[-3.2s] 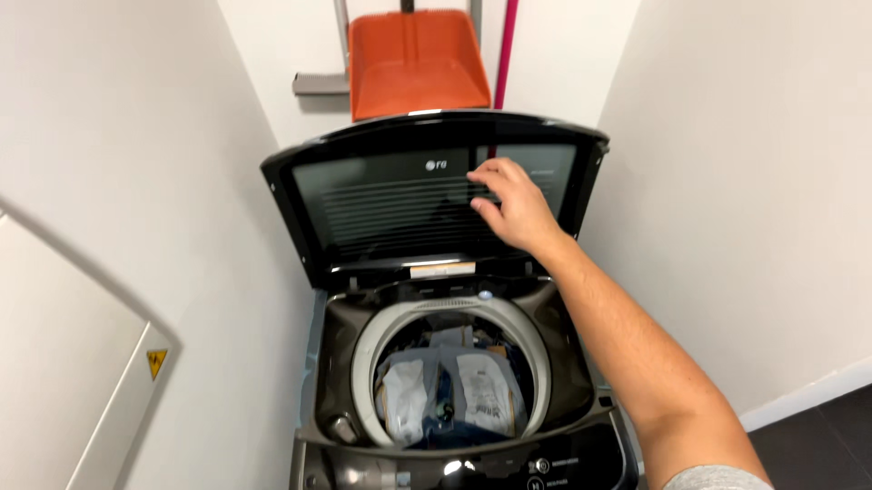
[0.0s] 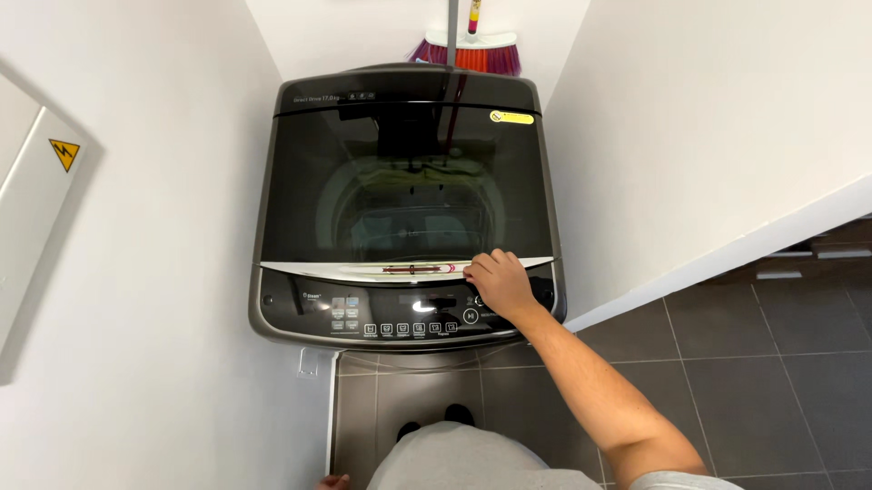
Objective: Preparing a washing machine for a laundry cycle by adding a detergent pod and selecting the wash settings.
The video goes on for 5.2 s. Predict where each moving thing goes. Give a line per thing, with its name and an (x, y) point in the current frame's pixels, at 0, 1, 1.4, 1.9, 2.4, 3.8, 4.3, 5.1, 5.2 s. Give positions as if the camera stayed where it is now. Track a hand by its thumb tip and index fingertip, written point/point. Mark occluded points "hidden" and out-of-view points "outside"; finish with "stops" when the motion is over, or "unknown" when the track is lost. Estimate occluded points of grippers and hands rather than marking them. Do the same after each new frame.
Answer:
left hand: (350, 474)/(345, 483) (349, 462)/(347, 467) (346, 479)/(345, 487) (357, 458)/(353, 466) (360, 457)/(358, 463) outside outside outside outside
right hand: (469, 272)/(471, 274) (487, 335)/(483, 290) (486, 335)/(481, 292) (485, 332)/(477, 296) (483, 345)/(483, 296) (373, 375)/(365, 326) stops

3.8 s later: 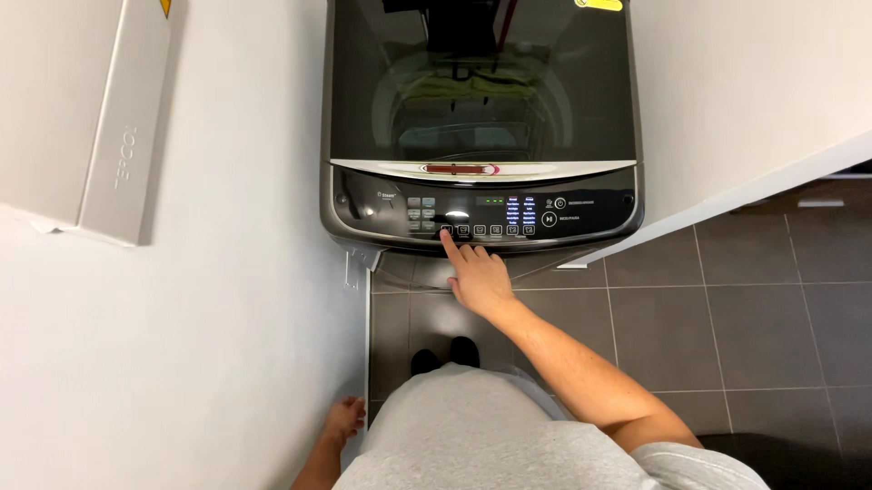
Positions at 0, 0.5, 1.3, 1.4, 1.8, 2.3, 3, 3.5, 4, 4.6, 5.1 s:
left hand: (363, 400)/(363, 405) (368, 393)/(370, 395) (373, 410)/(374, 415) stops

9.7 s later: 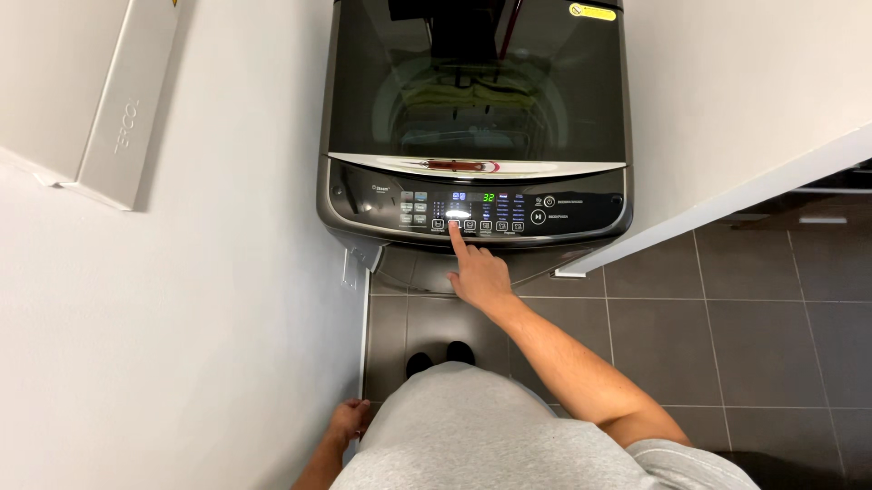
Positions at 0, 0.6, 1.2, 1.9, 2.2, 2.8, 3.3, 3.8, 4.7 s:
right hand: (447, 275)/(452, 223) (448, 275)/(452, 224) (448, 276)/(456, 223) (448, 277)/(455, 224) (454, 280)/(462, 228) (461, 277)/(473, 225) (463, 277)/(473, 224) (460, 275)/(471, 223) (470, 279)/(484, 227)

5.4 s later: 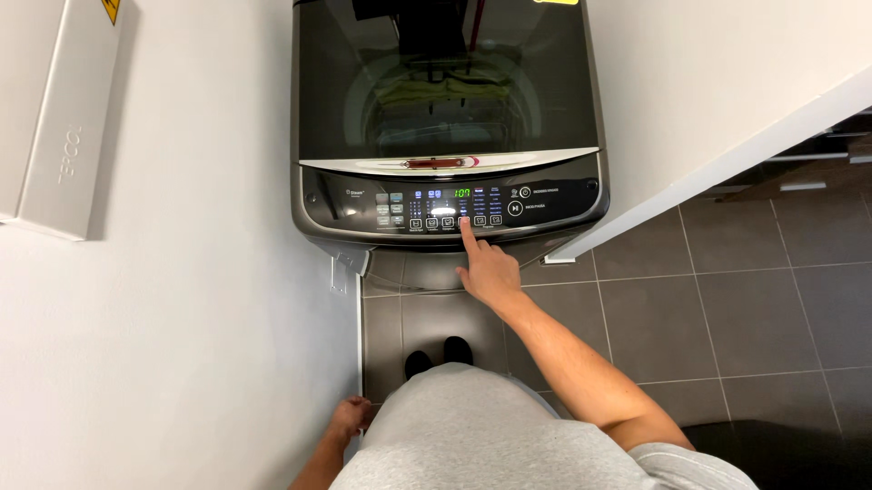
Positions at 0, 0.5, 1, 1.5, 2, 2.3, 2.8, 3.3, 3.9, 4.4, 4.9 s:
right hand: (458, 270)/(465, 220) (458, 270)/(465, 219) (458, 272)/(468, 218) (461, 271)/(471, 219) (469, 270)/(481, 218) (471, 269)/(484, 218) (471, 268)/(483, 218) (472, 269)/(484, 219) (470, 270)/(485, 218) (472, 270)/(486, 218) (481, 269)/(499, 218)

